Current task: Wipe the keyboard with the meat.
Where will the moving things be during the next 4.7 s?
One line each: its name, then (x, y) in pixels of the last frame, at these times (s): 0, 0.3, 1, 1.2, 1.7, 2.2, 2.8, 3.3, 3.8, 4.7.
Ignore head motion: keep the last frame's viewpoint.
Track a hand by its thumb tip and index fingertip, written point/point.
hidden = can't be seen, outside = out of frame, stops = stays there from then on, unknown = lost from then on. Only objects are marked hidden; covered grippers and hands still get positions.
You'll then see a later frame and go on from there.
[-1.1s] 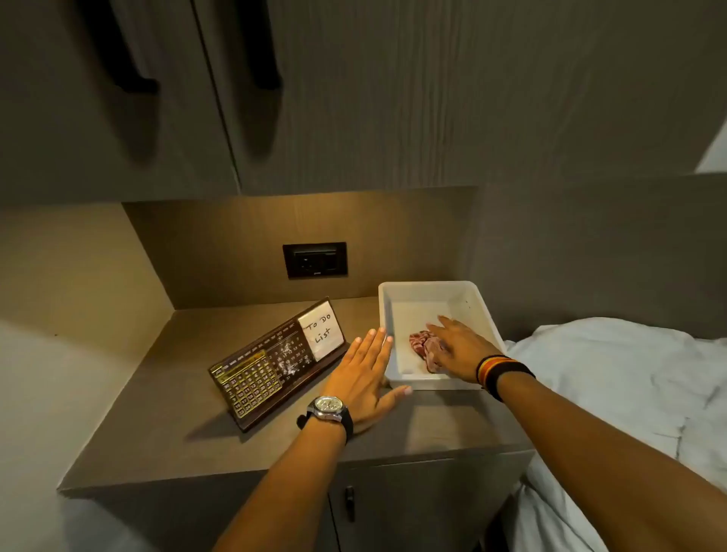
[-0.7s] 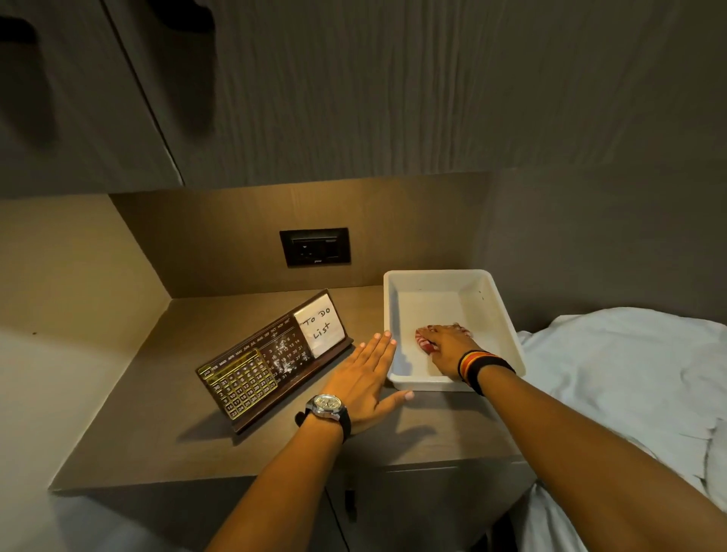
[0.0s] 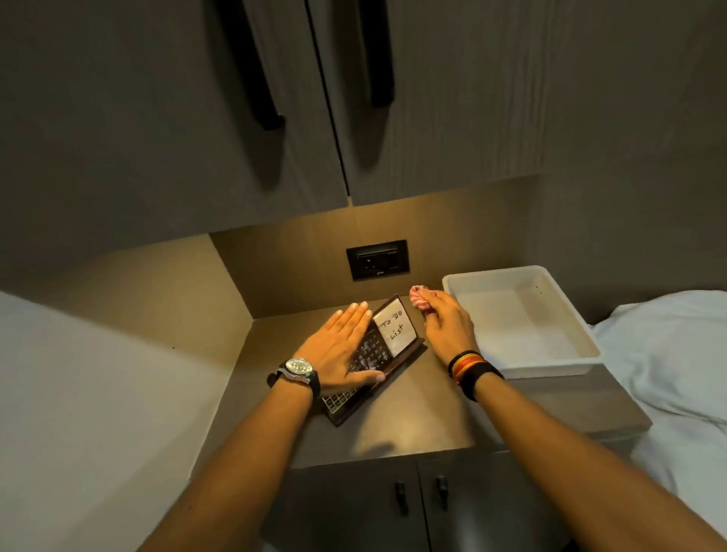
pink and red meat-like piece: (420, 298) (374, 328) (357, 347) (372, 342) (364, 359) (370, 347) (360, 356) (402, 330) (371, 349) (349, 360)
left hand: (380, 379)/(366, 309) (325, 415)/(339, 321) (335, 412)/(345, 324) (337, 411)/(346, 323) stops
right hand: (429, 314)/(416, 293) (377, 347)/(379, 321) (356, 374)/(355, 342) (377, 365)/(375, 337) (364, 381)/(366, 359) (373, 359)/(375, 339) (367, 373)/(368, 346) (402, 346)/(405, 329) (374, 358)/(377, 341) (341, 386)/(340, 351)

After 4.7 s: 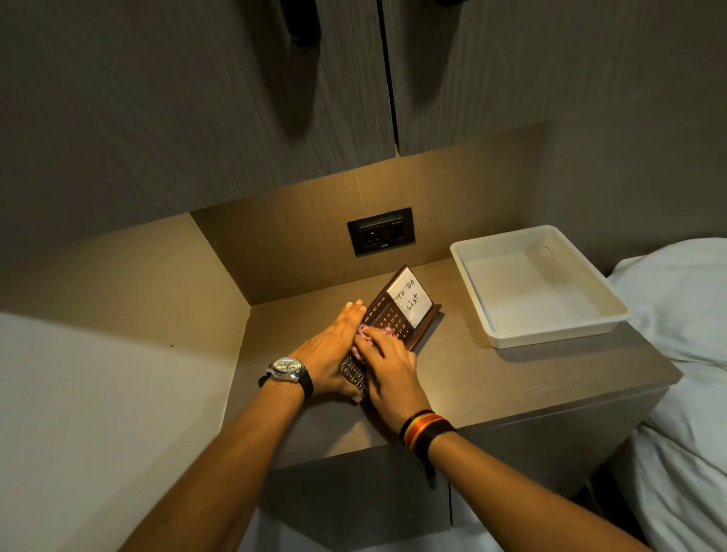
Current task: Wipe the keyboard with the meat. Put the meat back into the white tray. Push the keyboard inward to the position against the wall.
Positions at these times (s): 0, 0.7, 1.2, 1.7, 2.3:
pink and red meat-like piece: (370, 340) (432, 320) (529, 280) (542, 288) (538, 301)
left hand: (365, 392)/(360, 299) (383, 384)/(371, 294) (518, 322)/(481, 286) (495, 310)/(450, 286) (353, 352)/(328, 363)
right hand: (362, 368)/(358, 331) (441, 327)/(435, 302) (538, 287)/(521, 277) (489, 292)/(488, 270) (416, 279)/(412, 284)

